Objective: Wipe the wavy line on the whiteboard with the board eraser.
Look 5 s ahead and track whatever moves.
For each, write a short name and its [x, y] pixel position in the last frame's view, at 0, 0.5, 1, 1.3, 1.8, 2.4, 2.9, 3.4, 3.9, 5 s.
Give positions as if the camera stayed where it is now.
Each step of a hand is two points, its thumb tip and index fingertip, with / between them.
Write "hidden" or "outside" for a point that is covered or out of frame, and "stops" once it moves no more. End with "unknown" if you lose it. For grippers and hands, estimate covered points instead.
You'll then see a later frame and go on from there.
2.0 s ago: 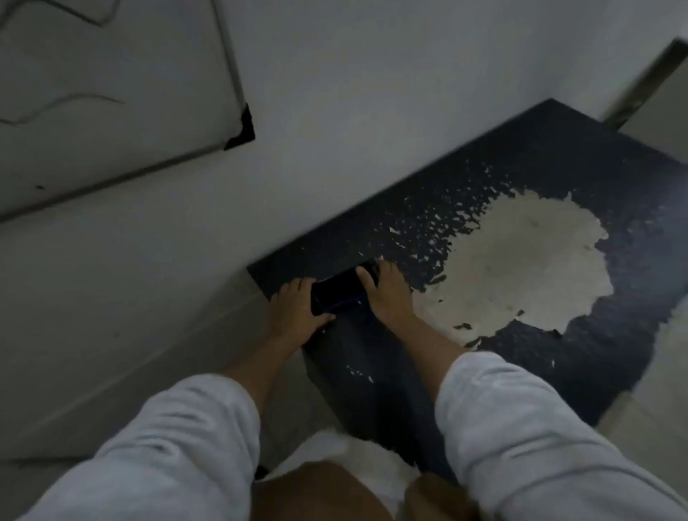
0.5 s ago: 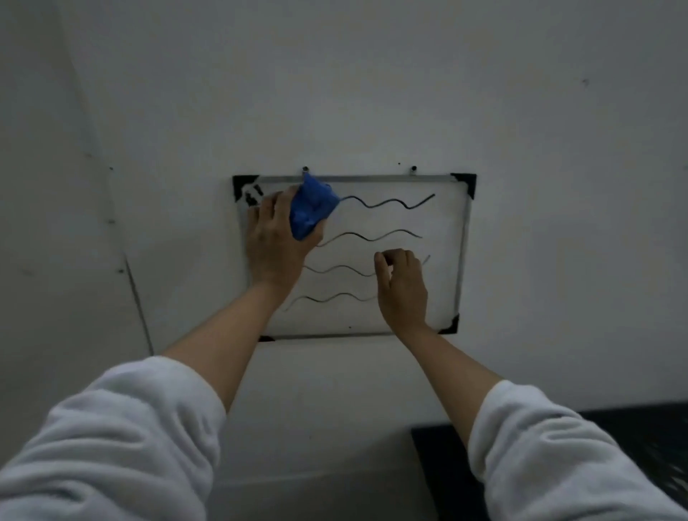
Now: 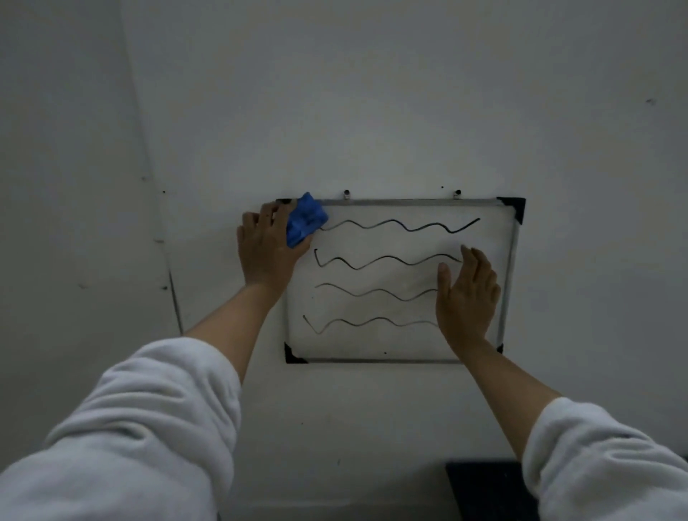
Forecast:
blue board eraser: [302, 221] [323, 244] [311, 211] [324, 214] [359, 234] [357, 208] [381, 223] [401, 244] [405, 219] [444, 216]
left hand: [305, 242]/[289, 212] [320, 261]/[309, 230] [317, 232]/[293, 207] [327, 234]/[309, 203] [355, 248]/[349, 213] [357, 230]/[343, 197] [377, 243]/[370, 209] [390, 261]/[392, 226] [408, 236]/[385, 213] [443, 235]/[425, 205]
right hand: [445, 267]/[466, 251] [463, 262]/[493, 243] [463, 265]/[491, 245] [462, 266]/[491, 245] [463, 268]/[491, 247] [468, 271]/[492, 247] [477, 276]/[501, 258] [477, 281]/[501, 258] [484, 286]/[507, 264] [469, 309]/[509, 277]

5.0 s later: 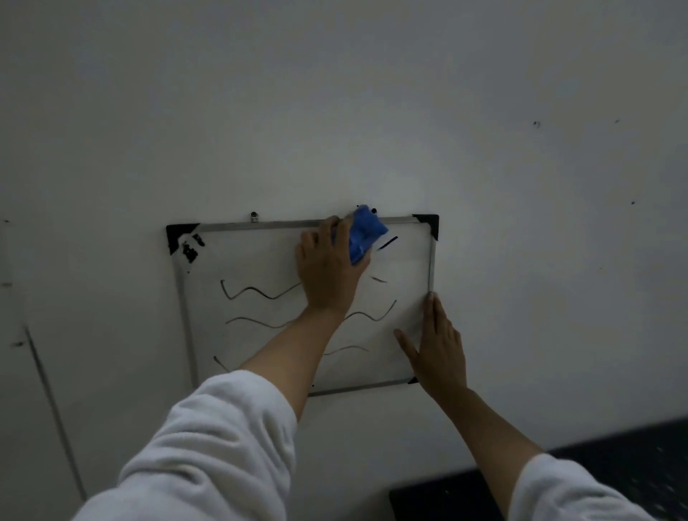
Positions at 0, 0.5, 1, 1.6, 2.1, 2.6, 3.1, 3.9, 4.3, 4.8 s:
blue board eraser: [362, 236] [387, 268] [393, 282] [401, 263] [408, 277] [413, 280] [415, 257] [426, 251] [411, 250] [340, 295]
left hand: [363, 256]/[342, 226] [379, 284]/[384, 252] [381, 287]/[391, 260] [391, 280]/[396, 244] [396, 289]/[404, 260] [401, 305]/[411, 268] [341, 243]/[344, 209] [297, 251]/[300, 214] [294, 253]/[300, 214] [288, 252]/[299, 214]
right hand: [396, 331]/[432, 294] [399, 340]/[432, 302] [400, 344]/[432, 303] [402, 344]/[433, 304] [402, 346]/[432, 305] [420, 314]/[455, 279] [409, 279]/[444, 241] [407, 266]/[455, 244] [390, 267]/[437, 242] [356, 312]/[345, 271]

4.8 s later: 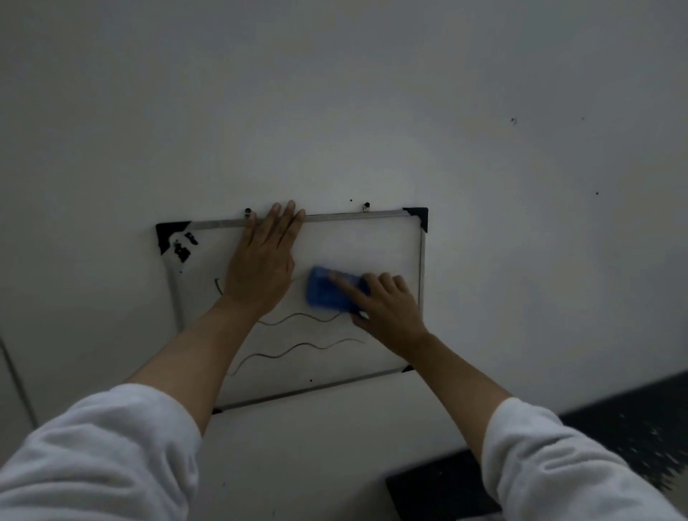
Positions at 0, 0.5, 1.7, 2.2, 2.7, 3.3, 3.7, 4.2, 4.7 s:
blue board eraser: [338, 290] [355, 270] [319, 276] [328, 266] [364, 251] [380, 249] [369, 250] [292, 298] [296, 282]
left hand: [285, 249]/[294, 210] [285, 251]/[295, 212] [270, 249]/[272, 214] [271, 249]/[271, 214] [269, 250]/[271, 214] [270, 251]/[272, 215] [245, 252]/[244, 216] [216, 258]/[211, 222] [212, 258]/[209, 222]
right hand: [352, 306]/[343, 265] [360, 291]/[362, 245] [321, 300]/[339, 251] [329, 290]/[348, 243] [361, 276]/[390, 232] [362, 267]/[400, 231] [355, 272]/[390, 233] [307, 311]/[292, 269] [311, 295]/[299, 251]

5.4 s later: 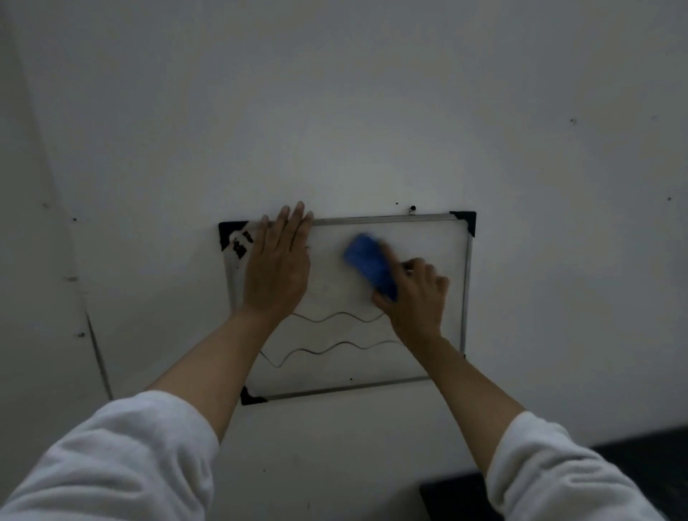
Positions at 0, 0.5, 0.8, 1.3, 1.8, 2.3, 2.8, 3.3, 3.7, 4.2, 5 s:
blue board eraser: [373, 265] [435, 255] [456, 248] [365, 272] [337, 276] [320, 275] [296, 308] [288, 286] [280, 305] [280, 288] [277, 326]
left hand: [303, 245]/[302, 212] [337, 247]/[336, 214] [336, 246]/[336, 215] [297, 262]/[294, 228] [228, 285]/[221, 251] [230, 293]/[224, 258] [228, 294]/[224, 261] [229, 295]/[225, 259] [231, 297]/[225, 259] [231, 300]/[225, 261] [232, 304]/[225, 264]
right hand: [376, 290]/[387, 243] [412, 274]/[457, 241] [434, 264]/[485, 241] [372, 294]/[382, 247] [351, 289]/[341, 245] [331, 293]/[326, 250] [317, 314]/[282, 282] [306, 304]/[284, 258] [302, 316]/[268, 279] [302, 303]/[272, 260] [296, 342]/[266, 301]

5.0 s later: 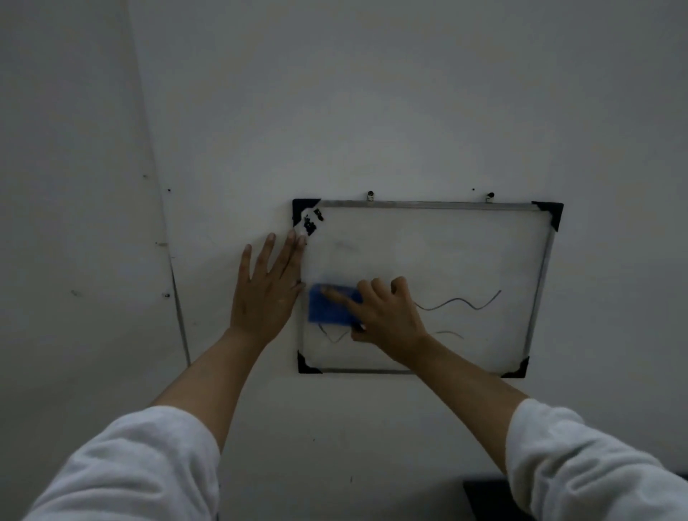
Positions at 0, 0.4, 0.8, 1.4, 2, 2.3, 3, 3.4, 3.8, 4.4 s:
blue board eraser: [340, 305] [355, 284] [368, 294] [347, 280] [336, 253] [336, 243] [336, 294] [351, 263] [379, 242] [394, 273]
left hand: [299, 279]/[295, 240] [300, 284]/[295, 241] [301, 300]/[295, 244] [302, 307]/[290, 241] [303, 323]/[291, 241] [303, 322]/[290, 241] [308, 322]/[292, 242] [303, 321]/[294, 245] [304, 319]/[295, 248] [345, 319]/[338, 256]
right hand: [356, 323]/[332, 279] [370, 301]/[352, 258] [381, 310]/[365, 269] [367, 291]/[340, 252] [353, 271]/[333, 229] [353, 260]/[334, 215] [351, 307]/[329, 269] [363, 282]/[351, 239] [392, 260]/[391, 215] [404, 294]/[402, 249]

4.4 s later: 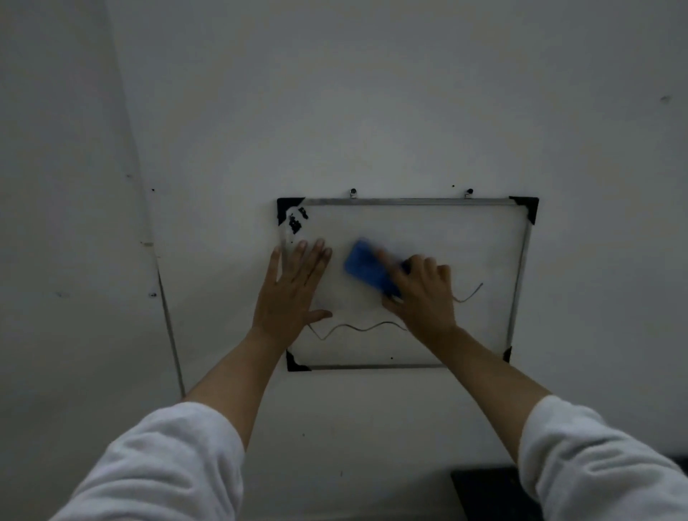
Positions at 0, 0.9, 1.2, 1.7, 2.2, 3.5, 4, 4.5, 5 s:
blue board eraser: [375, 267] [381, 247] [365, 235] [393, 305] [405, 311] [443, 303] [454, 301] [474, 270] [479, 293]
left hand: [328, 314]/[320, 252] [385, 257]/[362, 248] [388, 232]/[355, 214] [385, 319]/[400, 289] [394, 328]/[412, 297] [429, 320]/[453, 287] [443, 311]/[464, 279] [461, 291]/[476, 256] [464, 309]/[488, 274]
right hand: [386, 288]/[382, 244] [373, 275]/[405, 250] [383, 289]/[396, 251] [486, 332]/[513, 315] [479, 342]/[507, 319] [461, 369]/[507, 332] [463, 369]/[505, 332] [466, 373]/[505, 334] [472, 383]/[503, 345]

